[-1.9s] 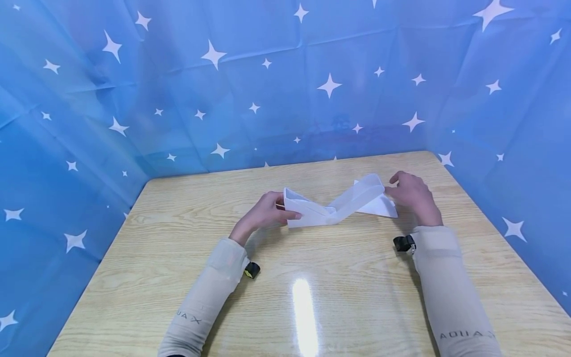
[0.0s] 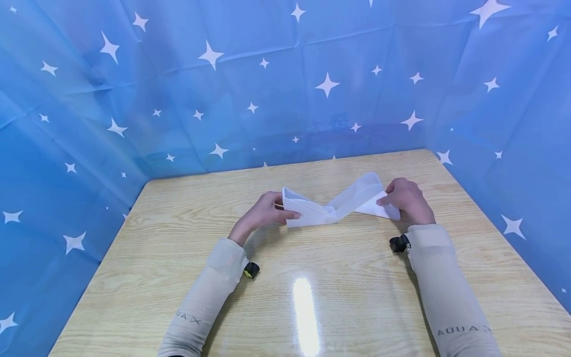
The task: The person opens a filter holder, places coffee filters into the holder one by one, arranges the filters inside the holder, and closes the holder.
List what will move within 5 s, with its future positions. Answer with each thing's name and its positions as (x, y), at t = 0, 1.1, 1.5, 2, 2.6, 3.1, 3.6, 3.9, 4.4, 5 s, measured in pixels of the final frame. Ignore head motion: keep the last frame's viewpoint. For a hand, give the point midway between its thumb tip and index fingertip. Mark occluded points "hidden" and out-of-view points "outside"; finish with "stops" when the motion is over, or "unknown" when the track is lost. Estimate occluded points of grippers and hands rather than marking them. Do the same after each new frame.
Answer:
white paper coffee filter: (376, 201) (378, 202) (377, 199) (378, 198) (378, 193) (378, 181) (379, 174) (378, 171) (377, 168) (376, 160)
right hand: (391, 198) (393, 195) (397, 197) (399, 196) (401, 194) (400, 178) (401, 172) (402, 168) (404, 166) (403, 159)

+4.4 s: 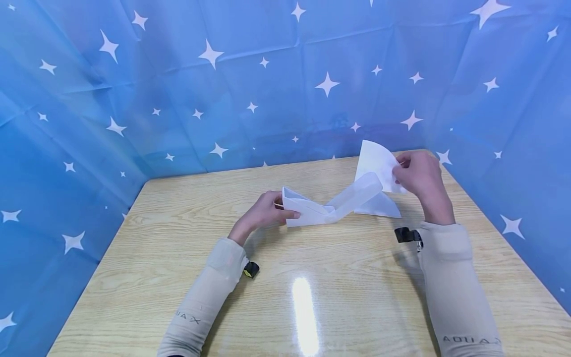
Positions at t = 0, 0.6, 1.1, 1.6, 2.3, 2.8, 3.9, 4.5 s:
white paper coffee filter: (377, 168) (376, 160) (375, 155) (370, 151) (359, 150) (350, 157) (329, 171) (316, 182)
right hand: (404, 166) (402, 159) (404, 153) (398, 151) (387, 150) (376, 155) (354, 167) (341, 177)

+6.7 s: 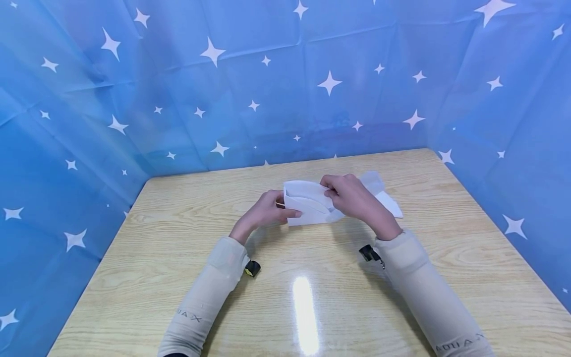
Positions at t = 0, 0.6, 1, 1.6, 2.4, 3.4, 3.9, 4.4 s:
right hand: (330, 193) (330, 196) (328, 198) (330, 200) (331, 201) (332, 203) (332, 205) (331, 208)

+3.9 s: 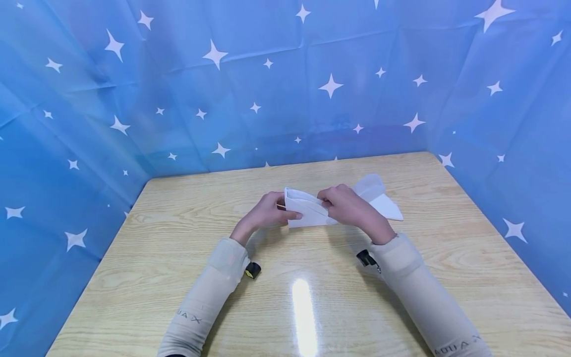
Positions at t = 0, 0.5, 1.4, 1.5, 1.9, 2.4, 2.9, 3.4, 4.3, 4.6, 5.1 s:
right hand: (333, 207) (332, 209) (331, 213) (330, 214) (331, 214) (329, 213) (329, 208) (331, 196) (359, 167) (364, 166) (381, 158)

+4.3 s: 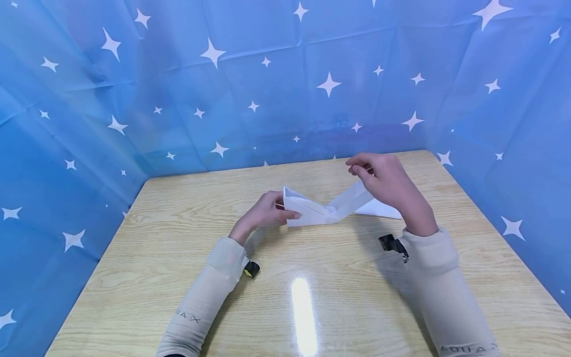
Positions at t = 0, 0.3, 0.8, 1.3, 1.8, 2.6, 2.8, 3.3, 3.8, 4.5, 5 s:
right hand: (357, 166) (362, 165) (379, 156) (391, 158) (394, 175) (393, 191) (393, 193) (395, 196) stops

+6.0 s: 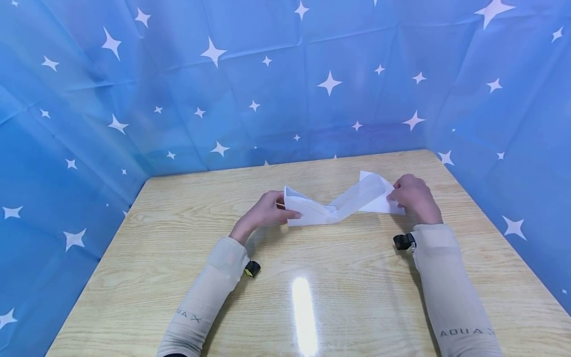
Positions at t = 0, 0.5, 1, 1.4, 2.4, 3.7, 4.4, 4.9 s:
white paper coffee filter: (378, 194) (379, 193) (379, 191) (380, 190) (381, 186) (384, 163) (383, 160) (380, 155)
right hand: (404, 197) (400, 194) (401, 189) (402, 188) (406, 183) (412, 160) (411, 156) (410, 153)

